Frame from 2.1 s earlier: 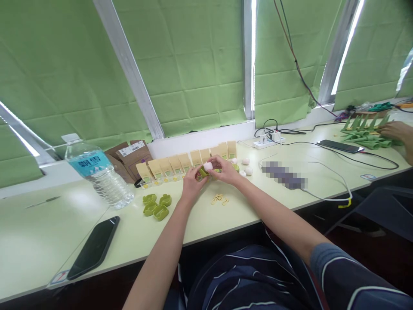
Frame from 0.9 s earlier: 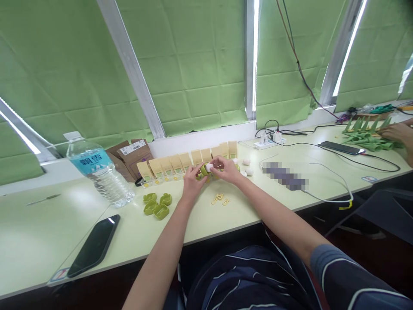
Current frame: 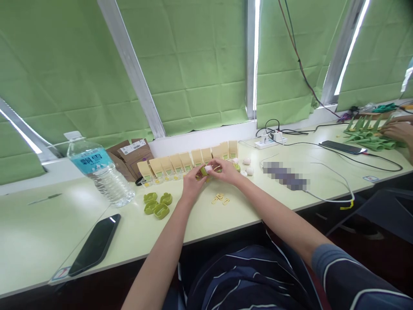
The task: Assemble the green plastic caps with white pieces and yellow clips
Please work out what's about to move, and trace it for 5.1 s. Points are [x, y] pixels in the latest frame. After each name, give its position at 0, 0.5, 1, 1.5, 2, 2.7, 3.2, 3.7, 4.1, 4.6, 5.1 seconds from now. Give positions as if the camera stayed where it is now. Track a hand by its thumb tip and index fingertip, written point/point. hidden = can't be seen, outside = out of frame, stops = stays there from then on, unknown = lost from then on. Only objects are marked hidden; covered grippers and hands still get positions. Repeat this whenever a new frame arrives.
green plastic cap: [203, 171] [202, 171] hidden hidden hidden [206, 170] [203, 171] [199, 171] [202, 170] [201, 171] [197, 176]
left hand: [208, 176]/[206, 165] [202, 169]/[204, 163] [203, 168]/[204, 163] [201, 168]/[206, 165] [202, 168]/[207, 165] [204, 172]/[205, 164] [208, 174]/[204, 163] [203, 173]/[200, 163] [208, 174]/[203, 164] [208, 175]/[204, 164] [191, 173]/[193, 165]

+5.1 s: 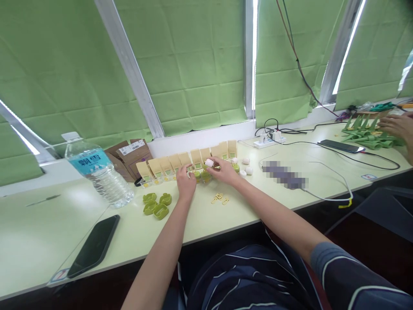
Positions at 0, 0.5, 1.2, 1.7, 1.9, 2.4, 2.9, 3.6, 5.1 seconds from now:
green plastic cap: [197, 176] [197, 176] [197, 176] [197, 176] [197, 176] [197, 176] [197, 176] [197, 176] [210, 165]
clear plastic lid: hidden hidden hidden hidden hidden hidden [180, 173] [188, 171] [209, 188]
left hand: [190, 174]/[193, 165] [185, 179]/[188, 172] [188, 178]/[189, 172] [189, 177]/[184, 170] [189, 179]/[184, 171] [188, 177]/[185, 173] [185, 173]/[182, 172] [194, 169]/[186, 163] [203, 169]/[200, 165]

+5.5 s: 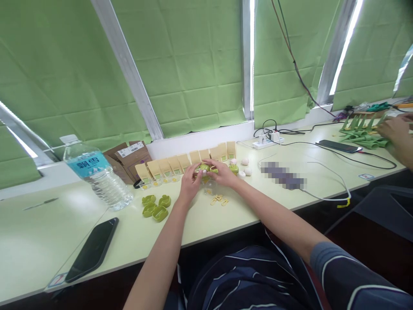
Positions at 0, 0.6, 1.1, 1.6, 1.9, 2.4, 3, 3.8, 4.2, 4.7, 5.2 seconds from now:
white egg-shaped piece: [204, 172] [205, 172] [206, 169] [205, 172] [206, 170] [208, 168] [213, 167] [216, 170] [213, 173] [214, 173] [215, 170]
left hand: [202, 171]/[202, 164] [202, 171]/[200, 165] [202, 170]/[203, 166] [202, 170]/[203, 168] [201, 169]/[204, 167] [210, 177]/[207, 165] [207, 177]/[204, 165] [206, 175]/[207, 164] [204, 176]/[206, 171] [204, 176]/[206, 173] [207, 179]/[206, 164]
right hand: [207, 173]/[201, 161] [206, 169]/[206, 166] [204, 175]/[199, 166] [204, 176]/[202, 170] [205, 174]/[205, 168] [205, 169]/[203, 165] [212, 168]/[209, 169] [208, 170]/[210, 173] [207, 176]/[209, 177] [206, 175]/[209, 178] [209, 170]/[210, 174]

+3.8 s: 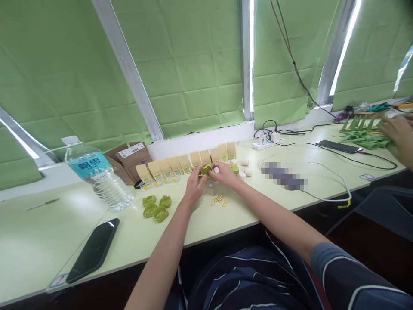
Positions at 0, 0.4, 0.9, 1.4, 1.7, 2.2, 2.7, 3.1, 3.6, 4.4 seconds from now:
white egg-shaped piece: [216, 171] [213, 174] [214, 174] [216, 171] [215, 171] [213, 168] [211, 167] [208, 167] [208, 168] [207, 170]
left hand: [206, 176]/[207, 165] [204, 177]/[207, 172] [204, 176]/[207, 173] [207, 179]/[206, 164] [207, 178]/[206, 165] [206, 174]/[201, 165] [203, 175]/[197, 171] [202, 178]/[200, 170] stops
right hand: [208, 171]/[211, 174] [207, 176]/[209, 177] [207, 175]/[209, 178] [209, 171]/[211, 175] [208, 170]/[210, 174] [210, 164]/[210, 171] [208, 167]/[204, 162] [206, 167]/[204, 164] [205, 169]/[206, 166] [205, 172]/[207, 168]

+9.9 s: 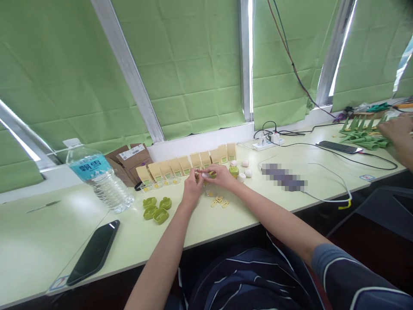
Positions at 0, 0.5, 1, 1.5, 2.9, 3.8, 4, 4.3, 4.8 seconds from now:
right hand: [203, 177]/[200, 173] [206, 171]/[205, 165] [206, 171]/[205, 168] [206, 172]/[204, 169] [207, 169]/[202, 172] [208, 167]/[207, 177] [209, 170]/[212, 180] [205, 181]/[214, 183] [210, 195]/[206, 186]

